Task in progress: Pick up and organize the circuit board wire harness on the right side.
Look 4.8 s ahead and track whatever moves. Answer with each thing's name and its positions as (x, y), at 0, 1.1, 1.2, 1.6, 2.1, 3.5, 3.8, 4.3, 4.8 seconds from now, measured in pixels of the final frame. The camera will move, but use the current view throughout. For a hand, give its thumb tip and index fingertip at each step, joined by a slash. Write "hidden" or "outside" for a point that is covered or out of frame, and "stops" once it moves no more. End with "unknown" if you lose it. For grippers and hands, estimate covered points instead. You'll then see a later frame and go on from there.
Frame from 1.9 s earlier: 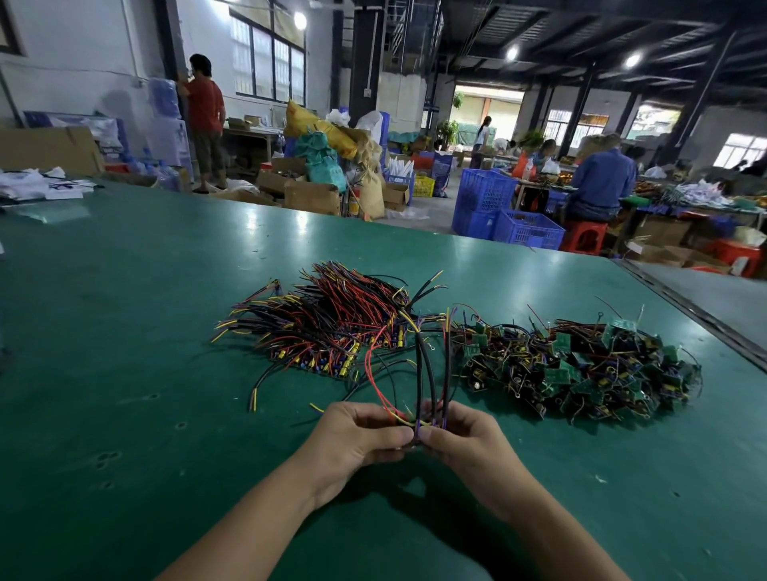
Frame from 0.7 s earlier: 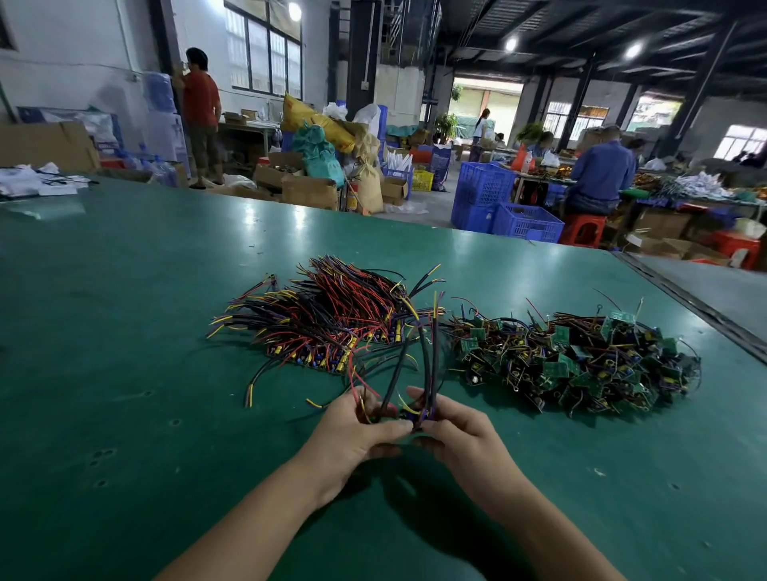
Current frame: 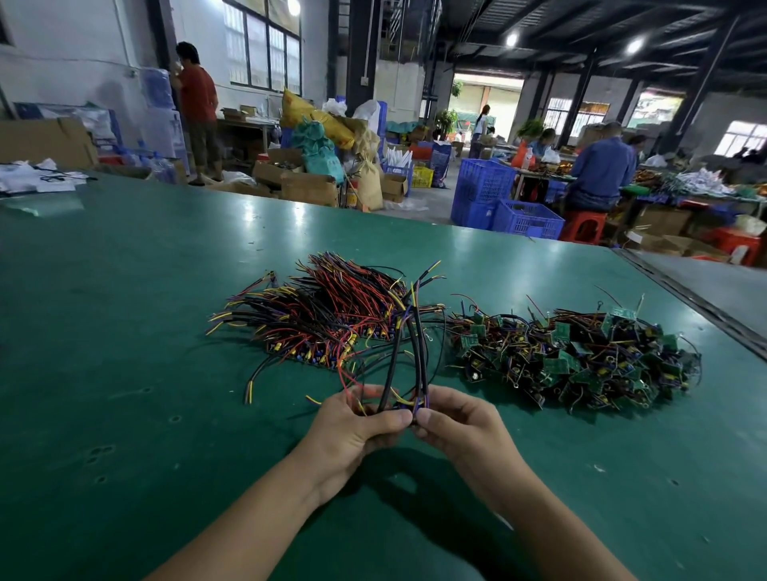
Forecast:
small bunch of wired circuit boards: (405, 401) (405, 403) (404, 403) (406, 398) (411, 399) (390, 421) (393, 433) (396, 455) (369, 433)
left hand: (413, 424)/(400, 393) (411, 430)/(396, 419) (407, 427)/(398, 417) (403, 412)/(398, 404) (413, 418)/(408, 401) (409, 395)/(408, 384) (413, 394)/(414, 390) (361, 350)/(393, 352) (293, 337)/(326, 336)
right hand: (418, 418)/(406, 394) (414, 417)/(404, 416) (416, 419)/(404, 416) (426, 408)/(412, 398) (424, 423)/(411, 392) (383, 461)/(383, 443) (369, 463)/(369, 453) (372, 482)/(371, 480) (372, 451)/(357, 416)

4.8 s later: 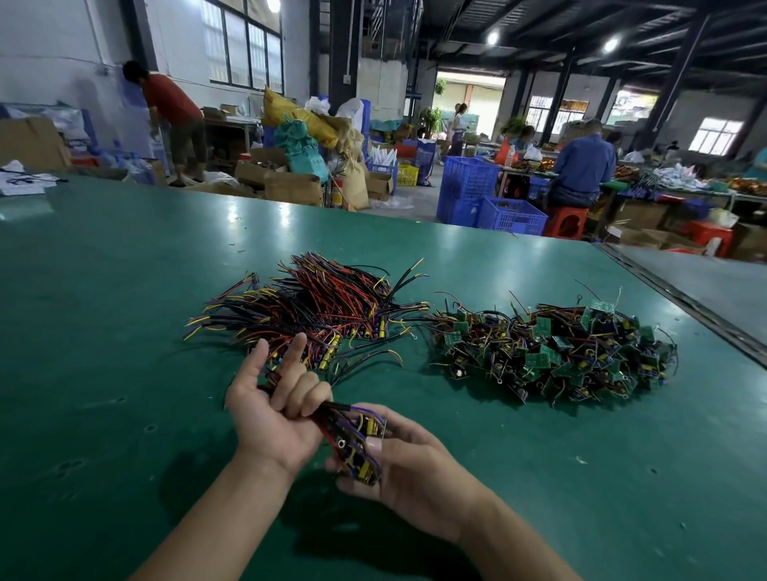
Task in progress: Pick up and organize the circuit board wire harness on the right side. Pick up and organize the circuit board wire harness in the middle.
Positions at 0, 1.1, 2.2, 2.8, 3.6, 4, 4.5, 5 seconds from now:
small bunch of wired circuit boards: (350, 436) (437, 409) hidden hidden hidden hidden hidden hidden
large circuit board panel with red and black wires: (271, 323) (271, 323) (271, 323) (271, 323) (271, 323) (271, 323) (271, 323) (294, 349)
left hand: (271, 340)/(305, 338) (331, 354)/(366, 352) (361, 373)/(374, 373) (362, 375)/(373, 375) (361, 383)/(365, 376) (332, 355)/(312, 330) (295, 358)/(304, 322) (305, 329)/(301, 318)
right hand: (353, 454)/(337, 419) (452, 370)/(441, 399) (478, 309)/(481, 298) (445, 328)/(464, 304) (358, 439)/(373, 392) (356, 432)/(374, 389) (361, 414)/(383, 378) (361, 416)/(381, 379)

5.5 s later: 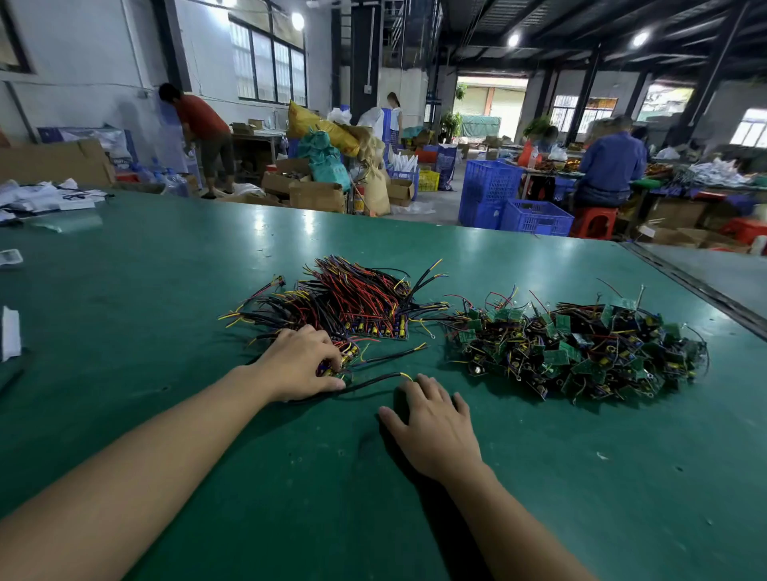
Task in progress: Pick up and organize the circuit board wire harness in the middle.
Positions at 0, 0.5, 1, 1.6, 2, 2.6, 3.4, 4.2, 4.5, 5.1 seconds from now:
large circuit board panel with red and black wires: (314, 335) (316, 342) (318, 325) (376, 382) (370, 361) (351, 355) (331, 386) (317, 385) (323, 387) (330, 387)
left hand: (348, 383)/(341, 365) (305, 359)/(322, 320) (316, 320)/(311, 319) (385, 380)/(380, 373) (384, 461)/(388, 471) (326, 364)/(337, 360) (317, 351)/(341, 380) (299, 369)/(307, 368) (304, 368)/(333, 360) (308, 345)/(324, 360)
right hand: (381, 405)/(400, 383) (371, 439)/(360, 418) (397, 407)/(386, 393) (425, 363)/(394, 376) (421, 368)/(416, 370) (410, 365)/(385, 349) (377, 397)/(371, 397) (405, 379)/(415, 348) (356, 375)/(378, 360) (421, 359)/(391, 367)

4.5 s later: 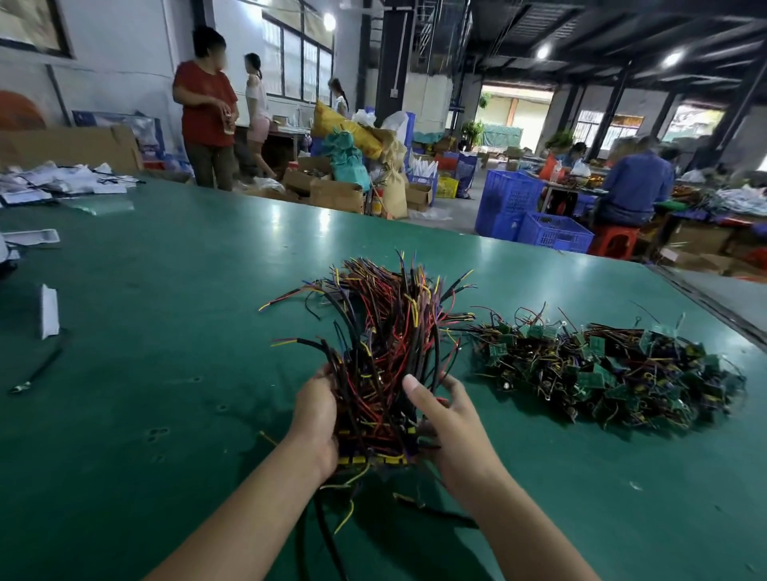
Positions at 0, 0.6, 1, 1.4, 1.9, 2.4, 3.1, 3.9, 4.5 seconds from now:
large circuit board panel with red and black wires: (378, 395) (381, 396) (369, 390) (377, 396) (387, 405) (388, 408) (377, 404) (382, 412) (396, 413)
left hand: (339, 370)/(368, 364) (347, 348)/(359, 363) (330, 350)/(340, 367) (339, 353)/(350, 360) (364, 352)/(373, 357) (370, 349)/(373, 357) (344, 338)/(353, 370) (351, 348)/(361, 384) (364, 395)/(364, 395)
right hand: (399, 383)/(413, 368) (458, 371)/(425, 376) (360, 419)/(370, 384) (384, 352)/(443, 361) (384, 369)/(380, 383) (390, 370)/(384, 383) (418, 376)/(386, 372) (385, 413)/(378, 403) (409, 400)/(397, 399)

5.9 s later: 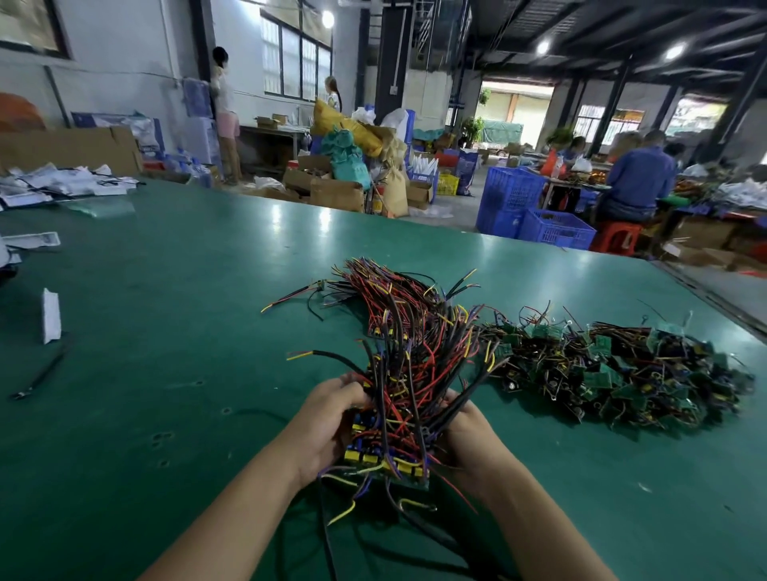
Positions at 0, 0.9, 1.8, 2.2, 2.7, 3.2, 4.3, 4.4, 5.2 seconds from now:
large circuit board panel with red and black wires: (401, 410) (403, 422) (422, 427) (452, 414) (475, 392) (463, 393) (386, 348) (385, 352) (412, 344)
circuit board strip with wires: hidden hidden (358, 445) (354, 428) (300, 381) (308, 362) (223, 327) (219, 326) (353, 373)
left hand: (374, 399)/(383, 395) (393, 398)/(389, 399) (386, 403)/(386, 402) (379, 398)/(381, 391) (301, 341)/(313, 349) (293, 334)/(296, 340) (239, 339)/(217, 331) (233, 339)/(213, 330) (366, 381)/(364, 369)
right hand: (410, 401)/(398, 391) (416, 418)/(402, 417) (417, 414)/(416, 419) (441, 398)/(435, 402) (473, 381)/(476, 385) (465, 402)/(447, 396) (404, 348)/(408, 363) (396, 357)/(391, 369) (429, 391)/(406, 399)

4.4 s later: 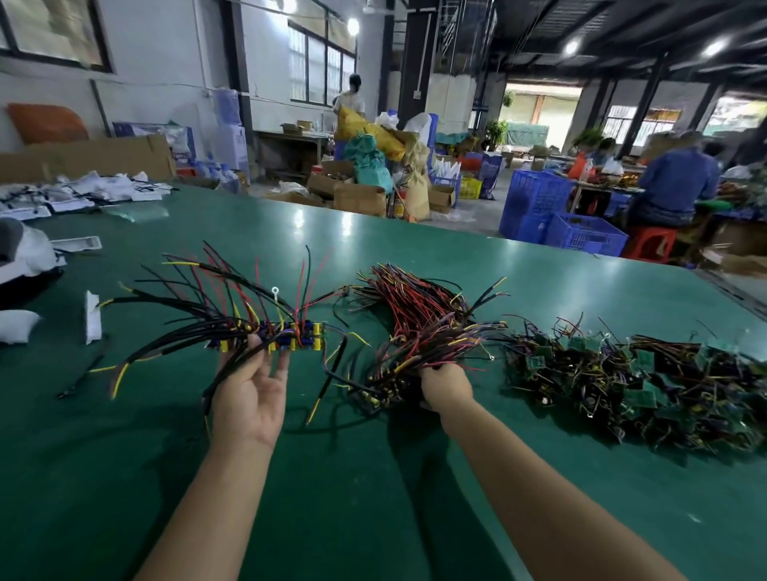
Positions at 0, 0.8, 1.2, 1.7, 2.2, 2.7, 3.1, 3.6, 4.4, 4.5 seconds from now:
large circuit board panel with red and black wires: (413, 362) (448, 358) stops
circuit board strip with wires: (252, 333) (384, 384) (390, 391) (395, 399) (392, 398) (396, 395) (377, 382) (367, 401) (371, 390) (371, 390)
small circuit board with red and black wires: hidden hidden hidden (452, 457) (442, 457) (448, 456) (455, 440) (459, 417) (455, 425) (451, 427)
left hand: (264, 345)/(246, 337) (397, 392)/(395, 380) (400, 398)/(394, 382) (422, 420)/(408, 393) (408, 407)/(405, 393) (406, 406)/(412, 404) (380, 381)/(382, 372) (381, 392)/(344, 377) (454, 427)/(440, 442) (453, 428)/(445, 445)
right hand: (424, 367)/(419, 379) (461, 406)/(438, 413) (442, 403)/(421, 452) (432, 437)/(411, 434) (421, 441)/(417, 451) (435, 439)/(433, 473) (453, 411)/(426, 443) (459, 415)/(438, 423) (461, 419)/(431, 416) (463, 424)/(428, 418)

